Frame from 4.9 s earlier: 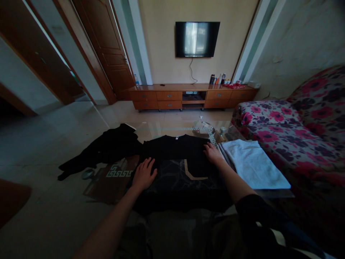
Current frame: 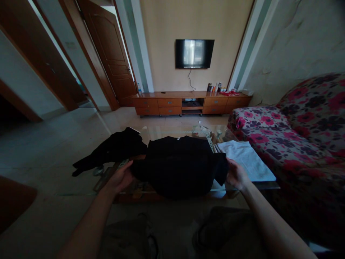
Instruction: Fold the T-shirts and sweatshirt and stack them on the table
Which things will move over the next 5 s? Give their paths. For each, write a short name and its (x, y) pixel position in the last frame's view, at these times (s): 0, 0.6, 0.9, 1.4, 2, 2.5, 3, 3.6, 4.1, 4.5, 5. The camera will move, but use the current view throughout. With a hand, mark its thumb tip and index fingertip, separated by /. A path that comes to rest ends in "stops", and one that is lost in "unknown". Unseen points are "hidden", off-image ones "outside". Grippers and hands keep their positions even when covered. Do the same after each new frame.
black T-shirt with printed graphic: (180, 166) (180, 164) (180, 163) (180, 163) (181, 163) (183, 175) (181, 169) (180, 166) stops
left hand: (136, 165)/(139, 160) (143, 172)/(141, 160) (141, 173)/(146, 161) (143, 172)/(144, 170) (132, 171)/(135, 169) (116, 198)/(117, 199) (135, 167)/(136, 166) (143, 164)/(141, 158) (144, 166)/(144, 156) stops
right hand: (223, 163)/(219, 157) (220, 167)/(218, 160) (225, 172)/(219, 159) (222, 167)/(223, 167) (232, 164)/(232, 167) (251, 196)/(248, 191) (229, 164)/(230, 164) (219, 162)/(216, 157) (216, 165)/(212, 158) stops

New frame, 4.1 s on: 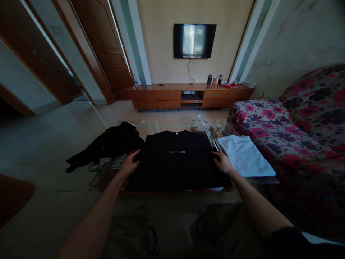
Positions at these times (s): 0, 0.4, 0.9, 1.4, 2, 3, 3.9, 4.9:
left hand: (140, 162)/(141, 151) (141, 165)/(141, 151) (140, 164)/(140, 149) (140, 163)/(141, 150) (136, 163)/(133, 161) (166, 162)/(163, 153) (158, 165)/(155, 156) (160, 167)/(155, 157)
right hand: (215, 160)/(211, 153) (215, 161)/(212, 154) (214, 161)/(212, 153) (214, 162)/(213, 152) (212, 162)/(211, 154) (178, 162)/(180, 153) (188, 160)/(194, 153) (187, 169)/(191, 158)

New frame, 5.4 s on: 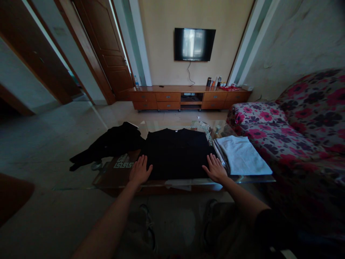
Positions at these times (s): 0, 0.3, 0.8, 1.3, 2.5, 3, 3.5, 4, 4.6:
black T-shirt with printed graphic: (177, 155) (177, 157) (178, 164) (178, 162) (178, 162) (179, 160) (180, 172) stops
left hand: (151, 166)/(146, 157) (151, 168)/(146, 159) (148, 174)/(145, 166) (149, 148)/(149, 146) (151, 137)/(150, 131) (145, 141)/(145, 139) (141, 173)/(144, 169) (158, 173)/(162, 172) (153, 179)/(156, 176)
right hand: (204, 167)/(209, 156) (204, 169)/(209, 159) (206, 177)/(211, 165) (203, 151)/(206, 145) (202, 135)/(204, 131) (208, 140)/(208, 139) (219, 168)/(217, 164) (198, 173)/(196, 170) (213, 178)/(207, 170)

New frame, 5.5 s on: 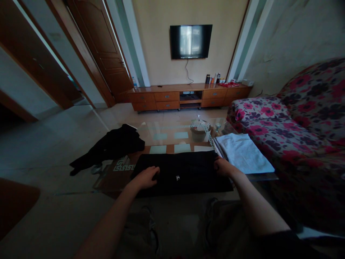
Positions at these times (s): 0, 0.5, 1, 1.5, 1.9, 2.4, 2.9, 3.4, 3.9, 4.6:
left hand: (154, 180)/(158, 176) (155, 180)/(158, 178) (153, 188)/(156, 184) (160, 186)/(161, 183) (164, 194)/(163, 189) (133, 169)/(131, 175) (140, 166)/(138, 167) (152, 161)/(154, 154) (155, 160)/(153, 153) (173, 162)/(173, 153)
right hand: (220, 173)/(216, 170) (219, 168)/(217, 168) (222, 170)/(220, 170) (199, 189)/(197, 184) (200, 192)/(200, 187) (198, 176)/(200, 175) (205, 168)/(207, 161) (209, 157)/(207, 151) (203, 157)/(205, 151) (174, 161)/(175, 153)

